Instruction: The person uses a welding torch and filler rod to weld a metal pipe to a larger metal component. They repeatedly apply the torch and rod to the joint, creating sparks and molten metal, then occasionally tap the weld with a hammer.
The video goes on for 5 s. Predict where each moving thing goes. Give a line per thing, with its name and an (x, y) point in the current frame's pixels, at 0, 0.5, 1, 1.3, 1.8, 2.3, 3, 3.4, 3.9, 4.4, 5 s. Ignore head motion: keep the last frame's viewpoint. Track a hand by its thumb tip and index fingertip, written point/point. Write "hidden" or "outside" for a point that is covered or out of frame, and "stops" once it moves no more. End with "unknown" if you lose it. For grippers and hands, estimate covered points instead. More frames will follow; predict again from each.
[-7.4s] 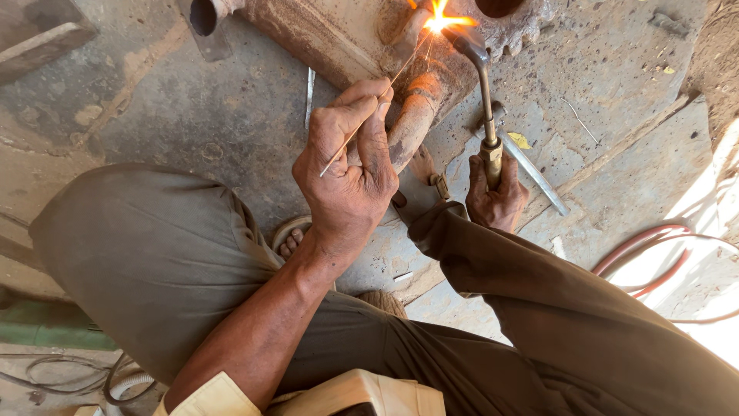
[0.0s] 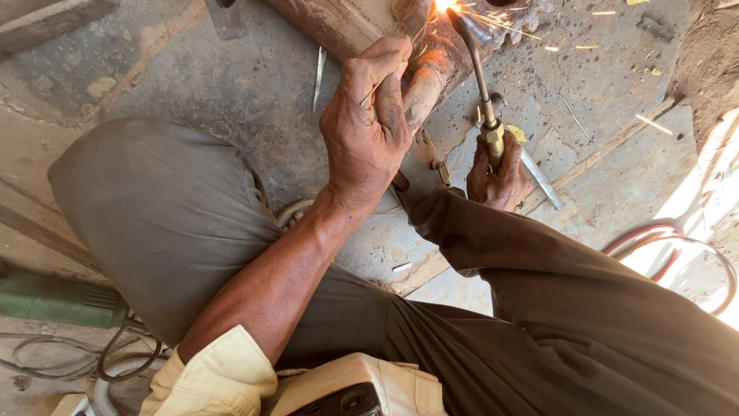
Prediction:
brass gas welding torch: (491, 120) (491, 121) (491, 121) (490, 120) (489, 120) (488, 121) (488, 120) (488, 120) (498, 123) (555, 143) (544, 152)
thin filler rod: (398, 62) (397, 63) (401, 61) (400, 60) (400, 58) (402, 59) (405, 53) (406, 50) (417, 43) (392, 55) hidden
rusty metal muffler with pipe stubs: (364, 23) (364, 23) (364, 23) (364, 23) (364, 23) (364, 23) (364, 23) (364, 23) (364, 23) (364, 23) (367, 44)
left hand: (416, 42)/(412, 26) (414, 46)/(409, 31) (415, 47)/(412, 28) (413, 46)/(411, 27) (414, 47)/(410, 33) (416, 46)/(412, 34) (419, 53)/(416, 36) (419, 57)/(418, 41) (418, 66)/(419, 48) (370, 77)/(371, 60) (431, 112)/(403, 94)
right hand: (475, 125)/(498, 111) (478, 128)/(501, 114) (481, 130)/(505, 118) (481, 130)/(505, 118) (480, 130)/(502, 119) (479, 129)/(503, 118) (476, 130)/(496, 118) (479, 131)/(499, 120) (490, 123)/(507, 116) (535, 139)/(543, 142) (529, 170)/(540, 172)

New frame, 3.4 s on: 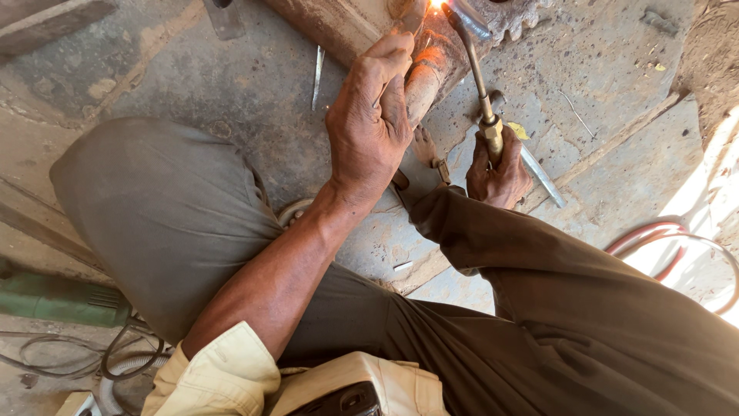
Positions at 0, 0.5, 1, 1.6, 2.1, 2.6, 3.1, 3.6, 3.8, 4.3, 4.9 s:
brass gas welding torch: (490, 117) (499, 120) (557, 140) (546, 149) (556, 158) (583, 171) (576, 172) (572, 144) (560, 132) (518, 124) (516, 132)
thin filler rod: (406, 46) (417, 39) (392, 51) hidden hidden hidden hidden hidden hidden (290, 44) (287, 48)
rusty metal muffler with pipe stubs: (361, 23) (361, 23) (361, 23) (367, 41) outside outside (315, 8) outside outside outside outside
left hand: (420, 53)/(418, 37) (418, 62)/(419, 43) (370, 74)/(371, 56) (432, 109)/(403, 91) (427, 112)/(393, 105) (430, 119)/(389, 110) (428, 146)/(372, 125) (415, 123)/(367, 96) (390, 113)/(373, 106) (269, 50)/(259, 35) (281, 61)/(263, 44)
right hand: (481, 128)/(501, 117) (491, 120)/(509, 113) (537, 136)/(545, 138) (531, 168)/(542, 169) (537, 168)/(550, 169) (561, 170)/(575, 171) (572, 158)/(592, 161) (545, 153)/(571, 146) (544, 147)/(573, 132) (540, 142)/(557, 111) (535, 150)/(549, 124)

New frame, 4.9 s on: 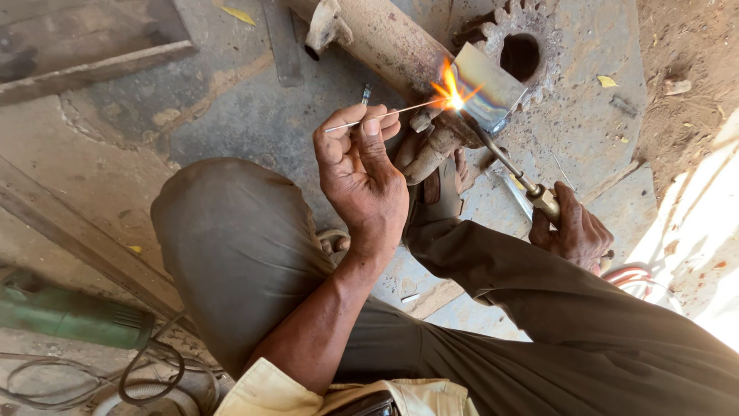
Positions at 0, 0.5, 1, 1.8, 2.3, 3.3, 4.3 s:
right hand: (546, 204)/(560, 184) (544, 202)/(557, 185) (541, 198)/(551, 188) (537, 199)/(548, 188) (536, 197)/(547, 187) (534, 195)/(544, 185) (528, 195)/(544, 185)

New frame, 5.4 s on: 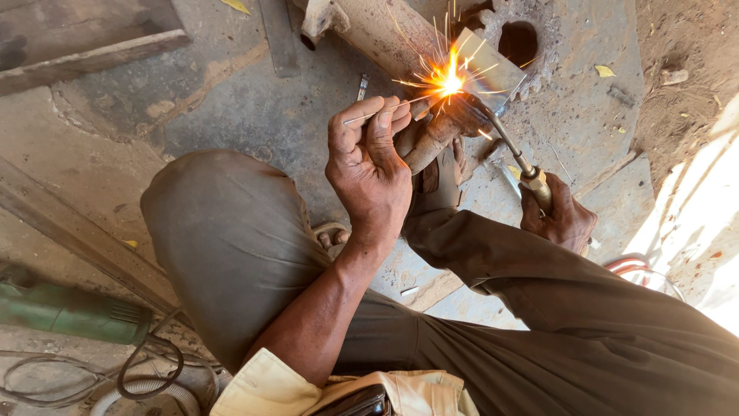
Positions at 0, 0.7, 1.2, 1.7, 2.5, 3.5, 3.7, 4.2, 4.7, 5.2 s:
thin filler rod: (393, 106) (394, 107) (395, 106) (396, 106) (400, 107) (404, 105) (403, 105) (406, 103) (409, 100) (412, 101)
left hand: (387, 114)/(383, 102) (389, 114)/(385, 102) (390, 114)/(385, 100) (394, 112)/(389, 100) (398, 114)/(391, 102) (401, 111)/(392, 105) stops

